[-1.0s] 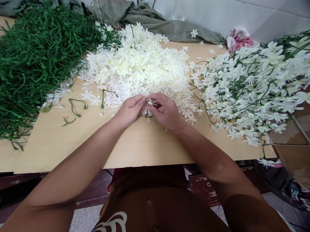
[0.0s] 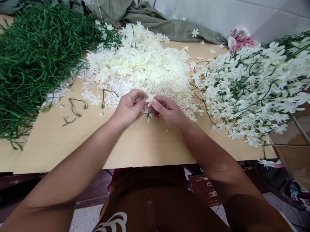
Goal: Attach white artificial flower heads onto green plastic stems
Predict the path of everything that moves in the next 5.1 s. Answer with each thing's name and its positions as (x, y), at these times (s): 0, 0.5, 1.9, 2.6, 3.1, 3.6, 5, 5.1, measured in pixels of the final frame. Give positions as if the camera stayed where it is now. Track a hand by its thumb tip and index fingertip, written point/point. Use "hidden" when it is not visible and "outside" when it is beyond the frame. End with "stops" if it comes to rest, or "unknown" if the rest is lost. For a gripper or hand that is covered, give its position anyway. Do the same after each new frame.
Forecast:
green forked plastic stem: (146, 110) (147, 112) (146, 113) (145, 117) (145, 118) (144, 102) (142, 116) (142, 117)
white artificial flower head: (150, 100) (150, 104) (152, 104) (147, 107) (147, 109) (159, 100) (148, 122) (148, 124)
left hand: (156, 99)/(146, 98) (159, 104)/(148, 102) (155, 99)/(141, 110) (156, 104)/(142, 113) (156, 106)/(143, 116) (147, 87)/(148, 107) (156, 107)/(151, 108) (157, 108)/(153, 109)
right hand: (151, 102)/(151, 110) (149, 105)/(155, 112) (151, 102)/(154, 111) (146, 106)/(151, 115) (145, 109)/(152, 116) (153, 99)/(157, 104) (174, 103)/(173, 103) (172, 101)/(170, 98)

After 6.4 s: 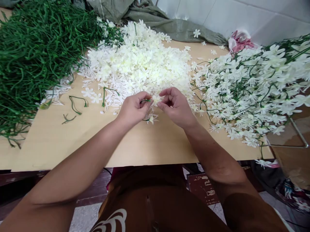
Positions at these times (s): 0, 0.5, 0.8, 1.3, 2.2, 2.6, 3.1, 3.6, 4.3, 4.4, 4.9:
green forked plastic stem: (145, 111) (147, 111) (146, 111) (145, 113) (144, 113) (143, 113) (143, 114) (144, 114) (144, 118) (144, 118) (142, 121)
white artificial flower head: (152, 119) (151, 120) (150, 120) (149, 118) (148, 119) (148, 119) (148, 119) (148, 120) (155, 123) (156, 123) (154, 126)
left hand: (152, 102)/(151, 103) (150, 104)/(152, 105) (150, 105)/(152, 106) (154, 102)/(152, 103) (153, 102)/(150, 103) (154, 103)/(151, 104) (153, 103)/(150, 104) (154, 104)/(152, 104) (155, 103)/(150, 109) (156, 103)/(150, 111) (156, 104)/(149, 112)
right hand: (157, 104)/(161, 96) (159, 104)/(156, 101) (158, 105)/(156, 101) (157, 103)/(159, 99) (159, 101)/(159, 103) (158, 101)/(159, 104) (156, 103)/(158, 103) (155, 103)/(158, 106) (157, 102)/(160, 100) (157, 102)/(160, 102) (154, 104)/(158, 103)

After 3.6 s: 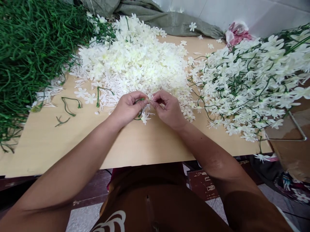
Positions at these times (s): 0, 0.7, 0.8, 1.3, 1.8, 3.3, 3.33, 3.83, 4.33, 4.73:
green forked plastic stem: (139, 113) (140, 117) (139, 118) (138, 120) (139, 118) (139, 120) (139, 120) (138, 122) (142, 123) (148, 115)
white artificial flower head: (144, 119) (152, 122) (153, 122) (150, 125) (148, 123) (151, 124) (151, 124) (149, 126) (150, 126) (159, 117)
left hand: (150, 102)/(148, 102) (150, 101)/(146, 108) (152, 102)/(146, 109) (152, 102)/(145, 110) (155, 103)/(148, 102) (153, 101)/(142, 113) (154, 102)/(142, 113) (156, 104)/(141, 114) (150, 107)/(143, 115) (153, 101)/(148, 111)
right hand: (151, 101)/(154, 104) (152, 100)/(156, 98) (152, 100)/(156, 100) (149, 103)/(154, 101) (150, 103)/(156, 100) (148, 101)/(157, 109) (148, 101)/(157, 109) (144, 106)/(154, 111) (143, 107)/(154, 111) (151, 100)/(158, 106)

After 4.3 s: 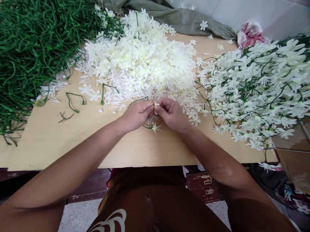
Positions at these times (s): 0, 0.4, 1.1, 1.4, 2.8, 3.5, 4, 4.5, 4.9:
green forked plastic stem: (146, 124) (154, 116) hidden hidden hidden hidden hidden hidden hidden
white artificial flower head: (155, 128) (164, 119) hidden hidden hidden hidden hidden hidden hidden
white artificial flower head: (156, 106) (162, 102) hidden hidden hidden hidden hidden hidden hidden
left hand: (155, 108)/(147, 116) (160, 103)/(154, 112) (158, 107)/(159, 106) (149, 96)/(153, 98) (129, 90)/(137, 88) (157, 102)/(157, 102) (148, 96)/(147, 96) stops
right hand: (149, 108)/(159, 113) (158, 102)/(164, 107) outside (204, 109)/(203, 106) (162, 96)/(160, 98) (153, 105)/(159, 105) (157, 102)/(162, 102) (159, 98)/(157, 103) (158, 99)/(156, 104)

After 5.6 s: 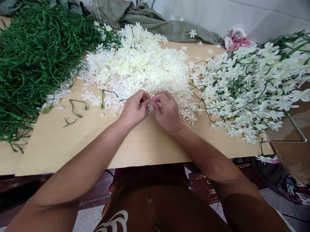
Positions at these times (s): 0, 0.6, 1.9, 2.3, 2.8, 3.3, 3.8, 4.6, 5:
green forked plastic stem: (123, 100) (123, 100) (135, 105) (133, 85) (137, 100) (138, 98) (153, 105) stops
white artificial flower head: (151, 103) (154, 101) (161, 102) (143, 113) (151, 105) (156, 104) (159, 104) (157, 105) (156, 107)
left hand: (148, 102)/(148, 101) (149, 102)/(151, 101) (126, 97)/(127, 96) (128, 92)/(132, 91) (147, 103)/(145, 104) (149, 87)/(141, 96) (156, 101)/(148, 111) (158, 101)/(146, 113) (160, 104)/(148, 116)
right hand: (152, 101)/(154, 105) (153, 100)/(158, 101) (157, 100)/(164, 105) (141, 118)/(147, 121) (150, 107)/(154, 110) (155, 106)/(156, 108) (158, 103)/(161, 111) (156, 106)/(160, 113) (152, 110)/(156, 114)

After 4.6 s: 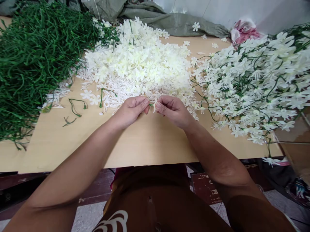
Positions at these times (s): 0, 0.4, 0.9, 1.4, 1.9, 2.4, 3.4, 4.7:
green forked plastic stem: (149, 104) (149, 106) (150, 106) (151, 108) (152, 103) (149, 88) (117, 102) (117, 93)
white artificial flower head: (155, 104) (154, 106) (153, 107) (154, 108) (156, 101) (172, 93) (140, 106) (130, 103)
left hand: (156, 100)/(144, 112) (158, 103)/(146, 115) (158, 105)/(146, 115) (156, 107)/(147, 117) (156, 99)/(149, 111) (139, 78)/(146, 102) (123, 74)/(118, 88) (124, 81)/(123, 81)
right hand: (153, 106)/(159, 112) (149, 109)/(155, 114) (150, 110)/(155, 113) (150, 111)/(157, 114) (152, 105)/(156, 108) (166, 98)/(170, 97) (140, 108)/(139, 114) (162, 91)/(161, 94)

